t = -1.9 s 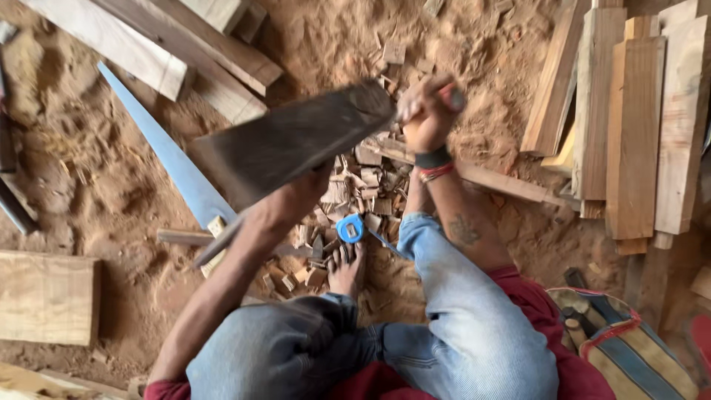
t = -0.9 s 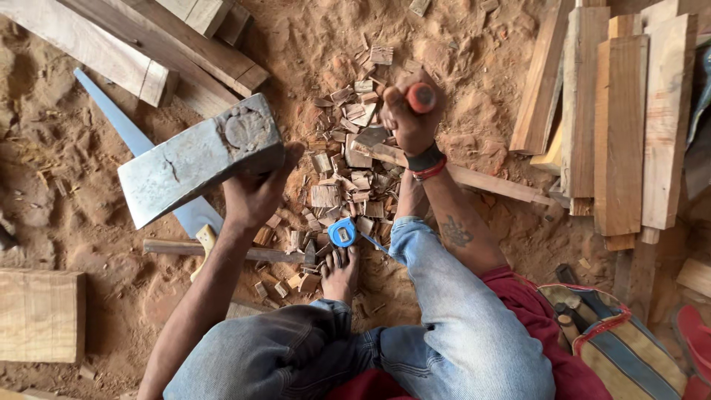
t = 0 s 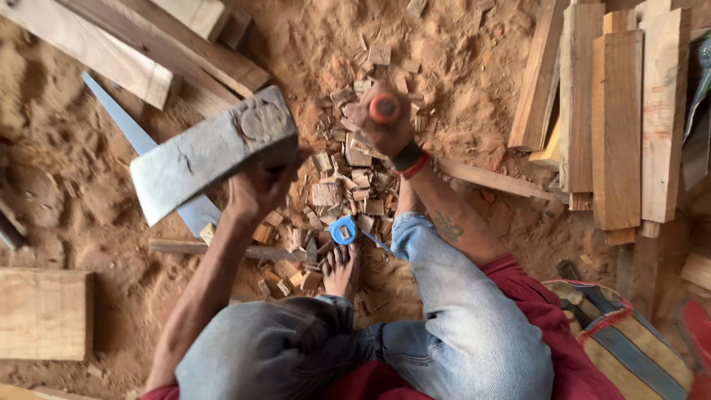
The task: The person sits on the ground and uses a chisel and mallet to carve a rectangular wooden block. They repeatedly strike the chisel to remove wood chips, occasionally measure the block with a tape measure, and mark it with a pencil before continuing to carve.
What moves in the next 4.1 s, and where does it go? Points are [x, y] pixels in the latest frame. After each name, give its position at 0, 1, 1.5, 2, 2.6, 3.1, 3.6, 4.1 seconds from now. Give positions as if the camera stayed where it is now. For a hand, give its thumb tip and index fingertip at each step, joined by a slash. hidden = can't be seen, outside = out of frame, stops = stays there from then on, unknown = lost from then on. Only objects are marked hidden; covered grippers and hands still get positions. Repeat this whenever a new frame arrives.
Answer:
metal adze with long dark handle: [217, 156] [324, 137] [330, 143] [156, 215] [170, 218] [159, 213] [325, 127] [329, 136]
chisel with orange handle: [384, 109] hidden hidden [416, 129] [409, 123] [380, 116] hidden hidden
left hand: [304, 155]/[302, 156] [327, 161]/[315, 151] [328, 154]/[323, 150] [284, 161]/[273, 186] [286, 179]/[278, 198] [292, 181]/[290, 184] [322, 170]/[326, 166] [321, 167]/[311, 163]
right hand: [350, 107]/[363, 113] [347, 136]/[350, 116] [347, 139]/[347, 121] [428, 100]/[428, 106] [384, 111]/[394, 123] [353, 115]/[366, 123] [355, 133]/[363, 134] [354, 132]/[355, 129]

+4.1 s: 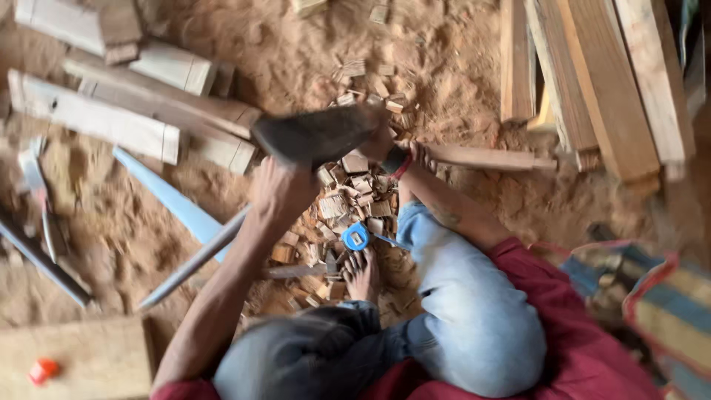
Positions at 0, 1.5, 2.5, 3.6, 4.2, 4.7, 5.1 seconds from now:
metal adze with long dark handle: [311, 139] [218, 214] [219, 223] [217, 221] [221, 217] [300, 148] [107, 243]
chisel with orange handle: hidden [401, 122] [382, 103] [369, 100] [368, 110] [358, 127] [350, 140]
left hand: [309, 168]/[300, 167] [293, 173]/[284, 186] [296, 174]/[276, 184] [296, 174]/[277, 181] [299, 174]/[285, 181] [290, 157]/[283, 154] [250, 165]/[232, 151]
right hand: [338, 131]/[340, 127] [353, 148]/[365, 140] [360, 97]/[373, 105] [344, 100]/[353, 106] [340, 112]/[350, 114] [339, 135]/[338, 136] [329, 152]/[335, 147]

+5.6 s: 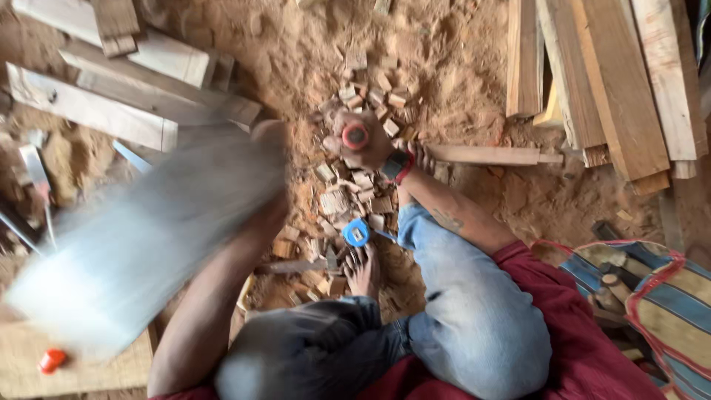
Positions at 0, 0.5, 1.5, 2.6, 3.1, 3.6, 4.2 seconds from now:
metal adze with long dark handle: [150, 233] [245, 182] [207, 202] [209, 186] [208, 191] [213, 201] [255, 123]
chisel with orange handle: [355, 136] [354, 134] [444, 138] [361, 77] [352, 91] [339, 119] [374, 87]
wooden plank with tenon ends: [455, 154] [455, 154] [449, 160] [422, 157] stops
left hand: [288, 169]/[273, 154] [298, 164]/[290, 154] [279, 157]/[264, 164] [280, 150]/[282, 156] [279, 144]/[274, 163] [283, 148]/[278, 157] [297, 155]/[280, 140]
right hand: [334, 144]/[341, 139] [334, 147]/[331, 123] [392, 165]/[403, 152] [335, 77]/[350, 59] [333, 95]/[340, 95] [316, 134]/[329, 128] [384, 46]/[384, 58]

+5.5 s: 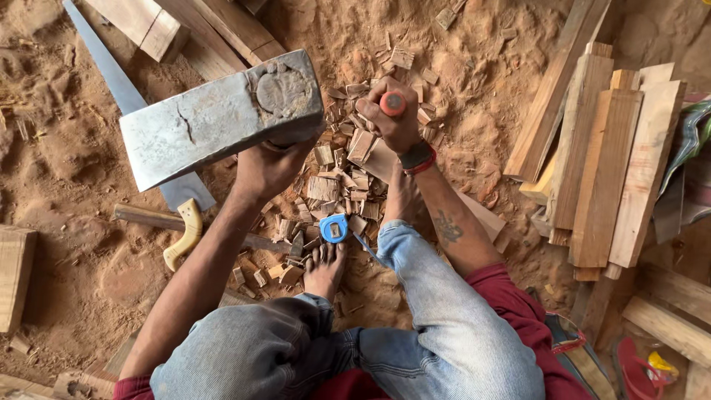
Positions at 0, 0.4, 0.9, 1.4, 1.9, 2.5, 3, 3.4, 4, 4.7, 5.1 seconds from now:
metal adze with long dark handle: [224, 118] [224, 116] [210, 114] [323, 129] [277, 117] [269, 194] [230, 172] [158, 144] [187, 216] [229, 238] [229, 238]
chisel with orange handle: [392, 104] [393, 102] [362, 125] [408, 101] [450, 79] [464, 139] stops
wooden plank with tenon ends: [439, 194] [439, 194] [439, 194] [439, 194] [439, 194] [439, 194] [448, 200] [448, 204] [454, 203] [456, 189] [460, 182]
small square wooden block: [361, 152] [361, 152] [361, 152] [361, 152] [361, 152] [361, 152] [361, 152] [361, 152] [361, 152] [361, 152] [359, 136]
left hand: [314, 139]/[310, 122] [316, 140]/[311, 122] [312, 143]/[302, 137] [292, 158]/[293, 152] [298, 174]/[283, 160] [261, 225]/[253, 217] [232, 178]/[221, 178] [235, 164]/[228, 161] [242, 202]/[232, 192] [368, 175]/[342, 144] [373, 148]/[350, 109]
right hand: [360, 102]/[370, 106] [362, 100]/[374, 104] [336, 131]/[352, 128] [348, 136]/[352, 133] [416, 60]/[422, 70] [421, 134]/[424, 111] [378, 154]/[393, 132] [372, 171]/[390, 147] [391, 168]/[409, 152] [406, 161]/[421, 142] [405, 164]/[423, 147]

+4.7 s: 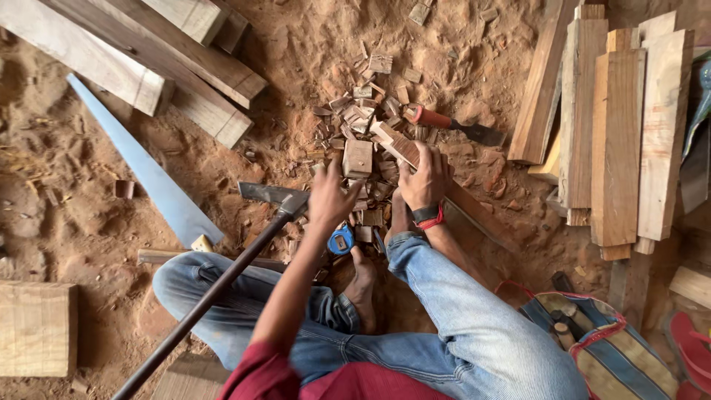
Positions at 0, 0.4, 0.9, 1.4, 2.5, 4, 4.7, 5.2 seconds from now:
metal adze with long dark handle: [239, 264] [239, 264] [239, 264] [239, 264] [239, 264] [260, 245] [257, 249] [299, 207]
small square wooden block: [358, 158] [350, 146] [355, 160] [355, 160] [353, 166] stops
left hand: [365, 182]/[335, 156] [366, 155]/[336, 122] [373, 172]/[338, 147] [374, 167]/[339, 143] [314, 202]/[295, 181] [274, 248]/[258, 245] [272, 250]/[253, 252] [298, 227]/[292, 227]
right hand: [402, 161]/[414, 141] [401, 165]/[416, 146] [401, 170]/[415, 146] [407, 175]/[420, 153] [398, 176]/[405, 155] [398, 180]/[403, 159] [388, 179]/[403, 163] [389, 179]/[402, 158]

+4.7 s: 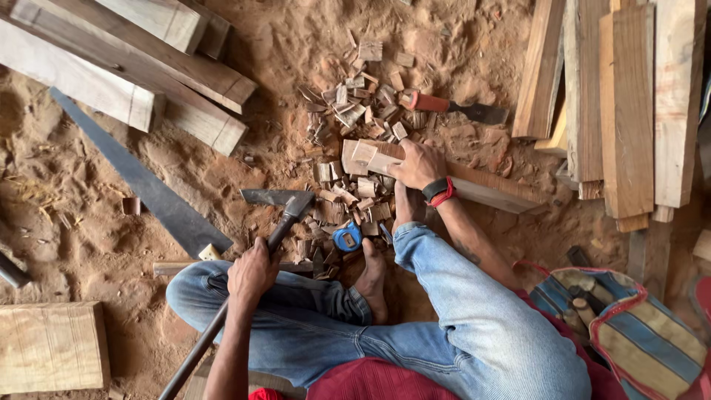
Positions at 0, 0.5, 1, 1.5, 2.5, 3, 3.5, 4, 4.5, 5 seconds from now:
metal adze with long dark handle: [267, 250] [302, 208] [351, 178] [350, 165] [357, 173] [356, 156] [343, 127] [296, 113] [329, 140] [346, 171]
left hand: [281, 250]/[263, 253] [302, 227]/[297, 227] [349, 197]/[352, 200] [345, 182]/[349, 188] [354, 187]/[350, 190] [345, 193]/[349, 194] [332, 184]/[336, 180] [296, 184]/[308, 171] [320, 181]/[328, 184] [346, 183]/[343, 190]
right hand: [390, 167]/[403, 149] [391, 168]/[403, 144] [391, 167]/[400, 131] [385, 168]/[399, 140] [388, 169]/[402, 146] [386, 170]/[399, 140] [384, 172]/[400, 151] [384, 171]/[400, 148] [381, 171]/[397, 137] [384, 173]/[399, 141]

